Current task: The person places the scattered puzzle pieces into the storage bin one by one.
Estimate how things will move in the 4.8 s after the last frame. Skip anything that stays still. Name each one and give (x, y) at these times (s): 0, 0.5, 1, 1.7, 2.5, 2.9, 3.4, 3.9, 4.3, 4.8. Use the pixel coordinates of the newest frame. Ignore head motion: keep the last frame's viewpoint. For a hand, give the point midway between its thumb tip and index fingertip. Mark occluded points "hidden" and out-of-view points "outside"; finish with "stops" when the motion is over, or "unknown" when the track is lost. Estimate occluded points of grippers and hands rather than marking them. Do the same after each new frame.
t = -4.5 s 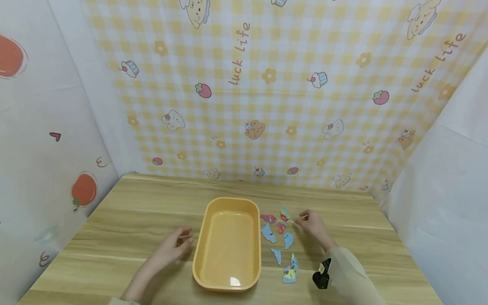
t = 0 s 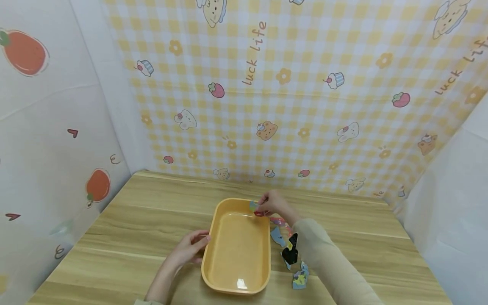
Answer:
green and red puzzle piece: (256, 209) (250, 215) (249, 222) stops
right hand: (255, 210) (250, 219) (250, 221) (246, 218) (261, 201) (271, 205) (278, 216) (276, 222) stops

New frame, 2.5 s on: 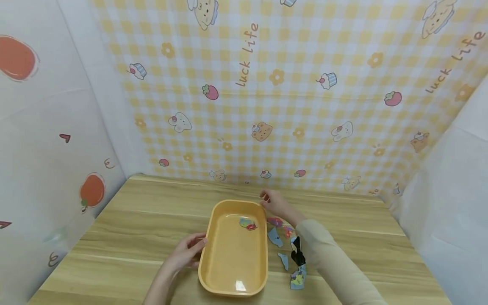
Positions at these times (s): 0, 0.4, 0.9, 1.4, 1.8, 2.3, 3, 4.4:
pink triangular puzzle piece: (275, 221) (275, 221) (275, 221) (273, 221) (272, 221) (272, 220) (275, 212) (247, 202)
right hand: (258, 202) (268, 206) (275, 217) (273, 223) (274, 224) (271, 225) (274, 218) (247, 208)

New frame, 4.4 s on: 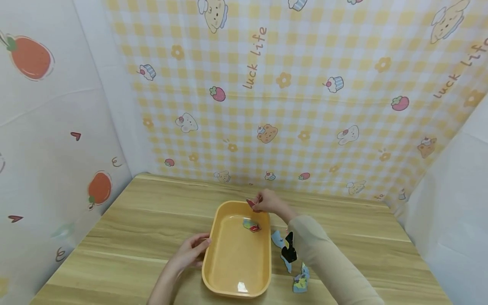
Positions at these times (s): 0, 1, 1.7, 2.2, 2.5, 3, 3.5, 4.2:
pink triangular puzzle piece: (252, 203) (235, 224) (231, 225) stops
right hand: (252, 209) (239, 226) (230, 227) (244, 204) (265, 203) (285, 225) (288, 235) (287, 234)

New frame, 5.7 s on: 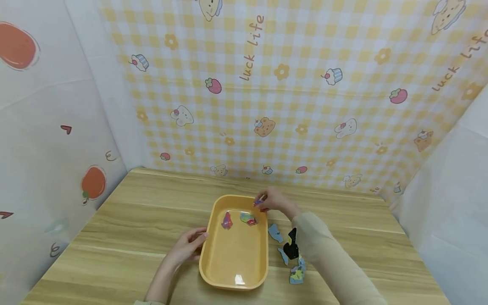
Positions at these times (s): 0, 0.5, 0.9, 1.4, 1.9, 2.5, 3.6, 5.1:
small red and purple puzzle piece: (259, 203) (247, 211) (243, 220) (240, 226) stops
right hand: (254, 207) (243, 217) (240, 226) (237, 230) (236, 221) (259, 200) (270, 229) (270, 234)

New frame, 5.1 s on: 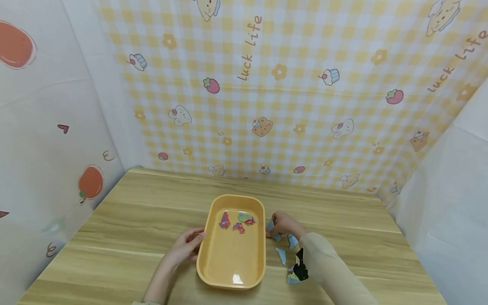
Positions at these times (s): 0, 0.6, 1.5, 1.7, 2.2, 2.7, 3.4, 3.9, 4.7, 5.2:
large light blue puzzle piece: (273, 230) (276, 216) (239, 218) (231, 228) (222, 237) (221, 240) stops
right hand: (267, 233) (273, 218) (235, 218) (230, 224) (225, 234) (221, 237) (229, 216) (254, 202) (285, 229) (286, 239)

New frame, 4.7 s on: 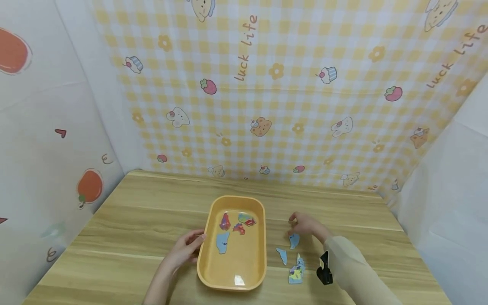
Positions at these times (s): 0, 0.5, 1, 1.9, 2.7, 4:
rounded light blue puzzle piece: (294, 241) (292, 241) (291, 240) (260, 219) (237, 240) (237, 244)
right hand: (286, 230) (287, 239) (285, 238) (255, 214) (234, 238) (271, 225)

